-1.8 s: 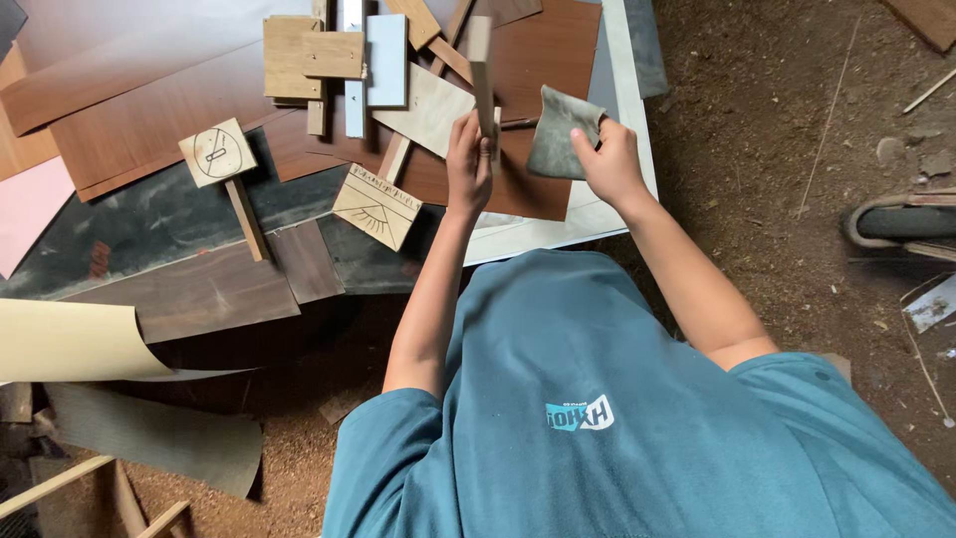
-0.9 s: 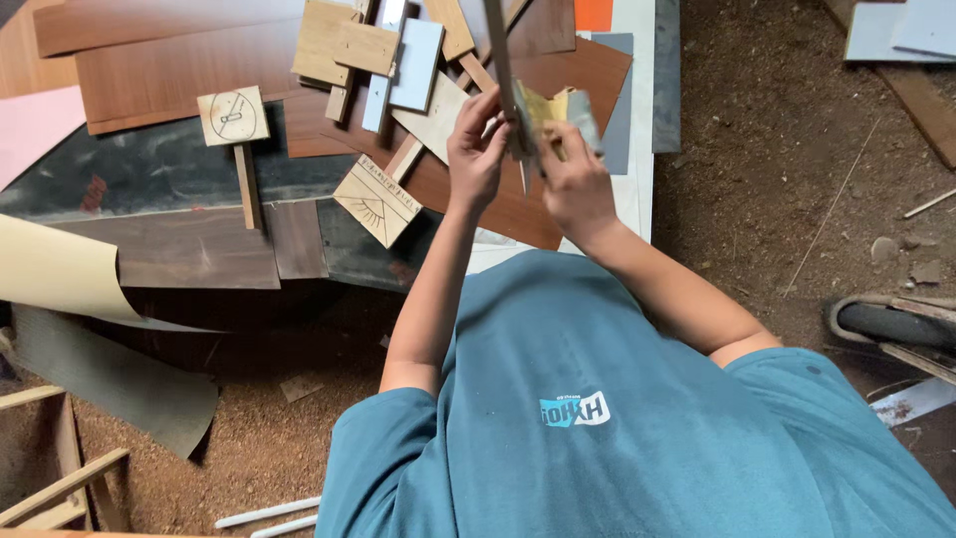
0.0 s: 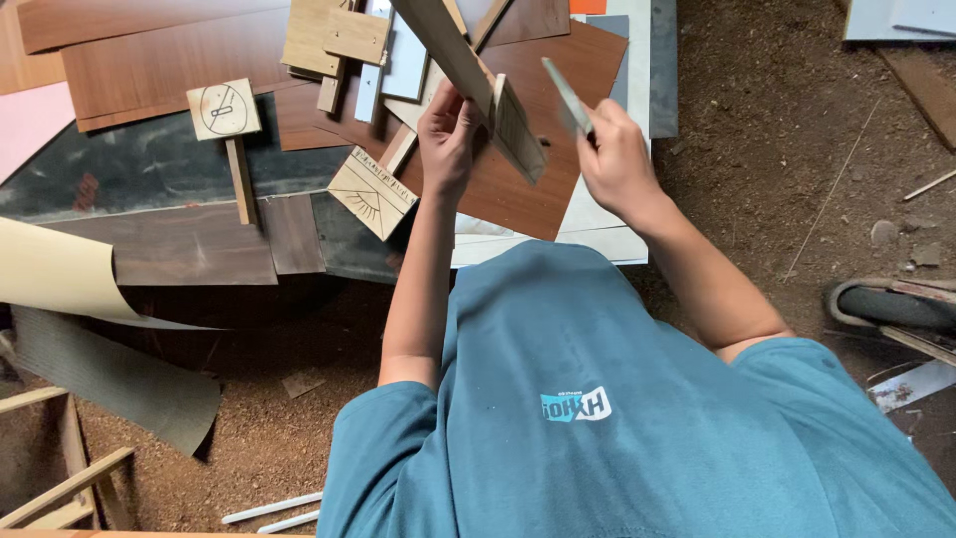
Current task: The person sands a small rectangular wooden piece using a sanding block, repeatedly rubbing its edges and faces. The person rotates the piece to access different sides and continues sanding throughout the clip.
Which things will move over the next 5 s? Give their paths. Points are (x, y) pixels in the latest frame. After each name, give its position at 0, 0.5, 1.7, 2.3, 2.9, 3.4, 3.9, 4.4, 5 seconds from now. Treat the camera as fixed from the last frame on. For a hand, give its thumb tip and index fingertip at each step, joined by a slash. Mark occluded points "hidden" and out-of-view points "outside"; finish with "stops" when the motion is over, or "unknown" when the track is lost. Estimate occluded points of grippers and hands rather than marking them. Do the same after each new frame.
wooden stick with pointed board attached: (481, 90) (507, 109) (488, 115) (494, 121) (507, 123) (493, 144) (504, 153) (489, 138) (487, 150)
folded gray sandpaper: (568, 99) (546, 127) (541, 133) (540, 144) (541, 144) stops
left hand: (471, 101)/(474, 74) (497, 124)/(501, 104) (509, 134)/(496, 105) (512, 138)/(503, 117) (519, 144)/(509, 125) (527, 153)/(495, 125) (527, 157)/(510, 144) (524, 145)/(506, 133) (526, 155)/(504, 129)
right hand: (581, 133)/(568, 99) (554, 140)/(548, 134) (542, 158)/(541, 136) (544, 172)/(536, 155) (537, 170)/(536, 144) (530, 166)/(533, 145) (527, 169)/(522, 158) (533, 170)/(530, 148) (539, 173)/(532, 158)

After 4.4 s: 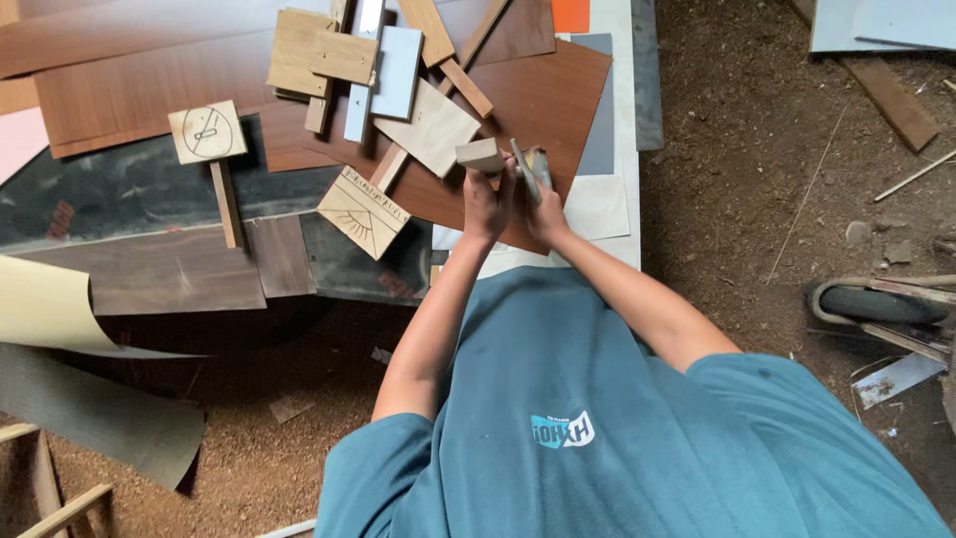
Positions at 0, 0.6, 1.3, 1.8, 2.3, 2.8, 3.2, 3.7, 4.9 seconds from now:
wooden stick with pointed board attached: (481, 155) (480, 168) (456, 167) (476, 164) (487, 160) (493, 146) (495, 158) (491, 154) (527, 181)
folded gray sandpaper: (530, 169) (528, 165) (515, 170) (522, 165) (522, 153) (533, 154) (529, 152) (520, 159) (541, 151)
left hand: (516, 162)/(498, 151) (518, 172)/(495, 147) (455, 192)/(453, 132) (472, 178)/(467, 118) (477, 186)/(490, 129) (501, 167)/(507, 123) (494, 178)/(486, 118) (512, 172)/(485, 107) (536, 192)/(550, 175)
right hand: (525, 184)/(521, 162) (531, 187)/(523, 172) (520, 192)/(515, 173) (523, 191)/(514, 166) (522, 180)/(513, 154) (525, 185)/(518, 159) (529, 187)/(518, 159) (515, 197)/(502, 161) (547, 200)/(519, 163)

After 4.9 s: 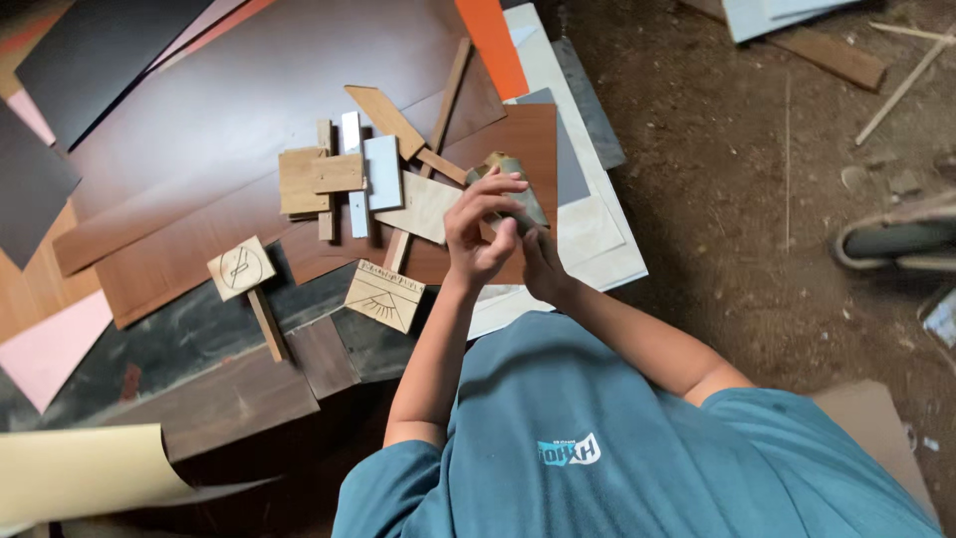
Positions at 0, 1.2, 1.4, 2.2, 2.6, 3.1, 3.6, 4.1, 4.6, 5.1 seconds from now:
wooden stick with pointed board attached: (500, 214) (490, 150) (497, 150) (509, 160) (506, 165) (499, 170) (495, 174) (486, 172) (478, 171) (474, 172)
folded gray sandpaper: (511, 191) (510, 159) (516, 162) (530, 152) (529, 146) (521, 143) (498, 151) (483, 146) (494, 140) (488, 158)
left hand: (510, 220)/(517, 203) (486, 162)/(501, 128) (509, 161)/(505, 123) (517, 178)/(508, 132) (515, 179)/(494, 141) (498, 179)/(486, 155) (500, 185)/(492, 172) (496, 189)/(474, 152) (483, 190)/(461, 157) (482, 189)/(460, 154)
right hand: (529, 228)/(497, 207) (535, 185)/(508, 172) (521, 178)/(505, 158) (546, 206)/(510, 164) (522, 204)/(510, 174) (534, 211)/(496, 177) (493, 203)/(496, 178) (517, 178)/(480, 177) (517, 201)/(477, 186) (509, 185)/(469, 192)

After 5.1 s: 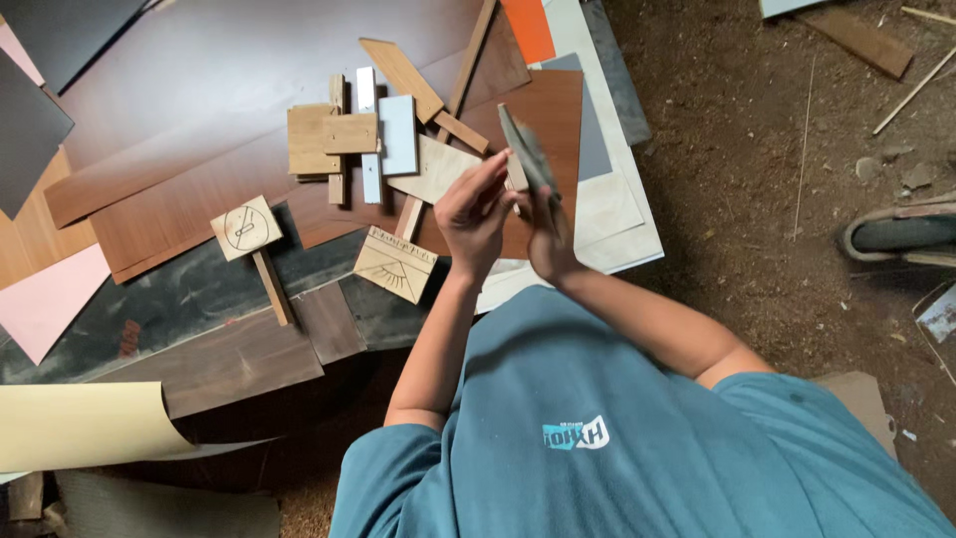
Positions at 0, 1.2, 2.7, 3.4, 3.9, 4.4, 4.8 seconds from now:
wooden stick with pointed board attached: (517, 172) (498, 158) (507, 174) (508, 181) (489, 200) (487, 207) (486, 223)
folded gray sandpaper: (527, 152) (528, 155) (541, 156) (529, 179) (509, 165) (516, 192) (518, 181)
left hand: (523, 190)/(504, 151) (520, 180)/(505, 160) (504, 181)/(497, 153) (515, 199)/(499, 165) (485, 220)/(485, 184) (472, 215)/(480, 201) (471, 218)/(495, 211)
right hand: (548, 184)/(503, 185) (530, 204)/(514, 176) (531, 182)/(533, 117) (525, 160)/(476, 144) (519, 181)/(463, 156) (516, 188)/(464, 182) (513, 188)/(464, 179)

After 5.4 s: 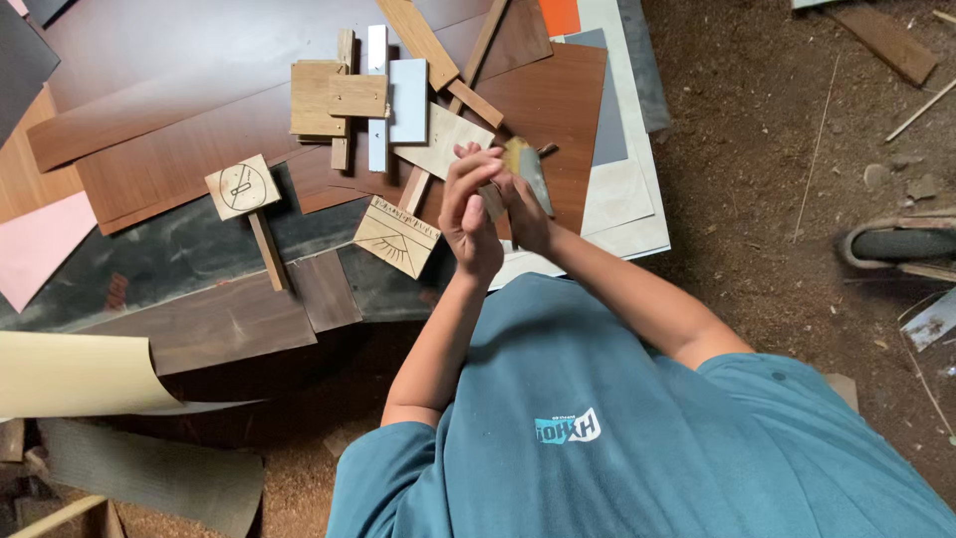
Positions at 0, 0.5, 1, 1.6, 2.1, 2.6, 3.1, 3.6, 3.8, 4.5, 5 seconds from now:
wooden stick with pointed board attached: (491, 199) (487, 183) (493, 175) (507, 147) (493, 110) (495, 157) (520, 178) (519, 174) (515, 186) (472, 105) (490, 129)
folded gray sandpaper: (524, 173) (532, 174) (533, 174) (533, 161) (528, 168) (588, 172) (574, 191) (586, 187) (576, 183) (518, 129) (511, 116)
left hand: (479, 194)/(499, 163) (466, 176)/(496, 168) (474, 172)/(503, 161) (496, 87)/(522, 84) (509, 90)/(493, 60) (399, 142)/(411, 120) (488, 197)/(476, 190) (504, 173)/(504, 152) (505, 193)/(500, 167) (488, 150)/(475, 133) (515, 179)/(487, 134)
right hand: (508, 178)/(461, 155) (507, 168)/(474, 145) (521, 182)/(486, 149) (521, 203)/(506, 141) (533, 201)/(510, 156) (566, 201)/(570, 156) (560, 218)/(554, 178) (574, 214)/(571, 184) (579, 210)/(576, 183) (527, 170)/(512, 136) (513, 163)/(504, 130)

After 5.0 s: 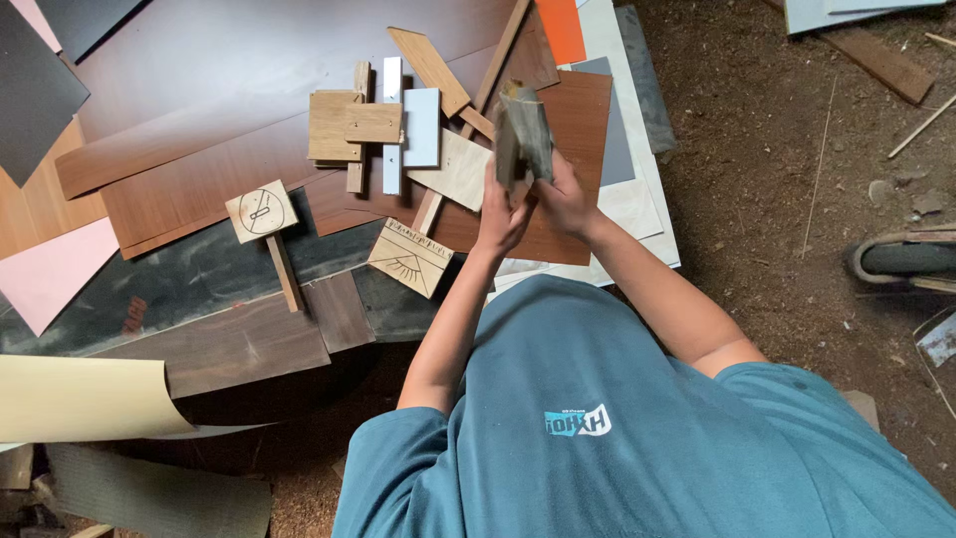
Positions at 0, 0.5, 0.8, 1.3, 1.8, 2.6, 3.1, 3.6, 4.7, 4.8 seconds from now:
wooden stick with pointed board attached: (506, 146) (465, 173) (485, 143) (475, 131) (513, 140) (520, 122) (504, 127) (526, 127) (515, 141) (517, 148)
folded gray sandpaper: (527, 131) (517, 169) (507, 112) (508, 146) (535, 136) (534, 130) (524, 151) (540, 111) (538, 150) (540, 150)
left hand: (532, 194)/(504, 151) (458, 175)/(452, 131) (475, 136)/(466, 92) (479, 137)/(468, 103) (515, 153)/(506, 117) (520, 139)/(513, 103) (506, 132)/(499, 96) (524, 139)/(517, 105) (519, 142)/(510, 107) (518, 139)/(509, 105)
right hand: (531, 176)/(521, 145) (530, 201)/(510, 175) (484, 218)/(487, 116) (505, 187)/(484, 174) (529, 202)/(513, 163) (534, 186)/(519, 156) (531, 195)/(522, 148) (539, 180)/(523, 141) (537, 176)/(522, 157) (537, 171)/(524, 132)

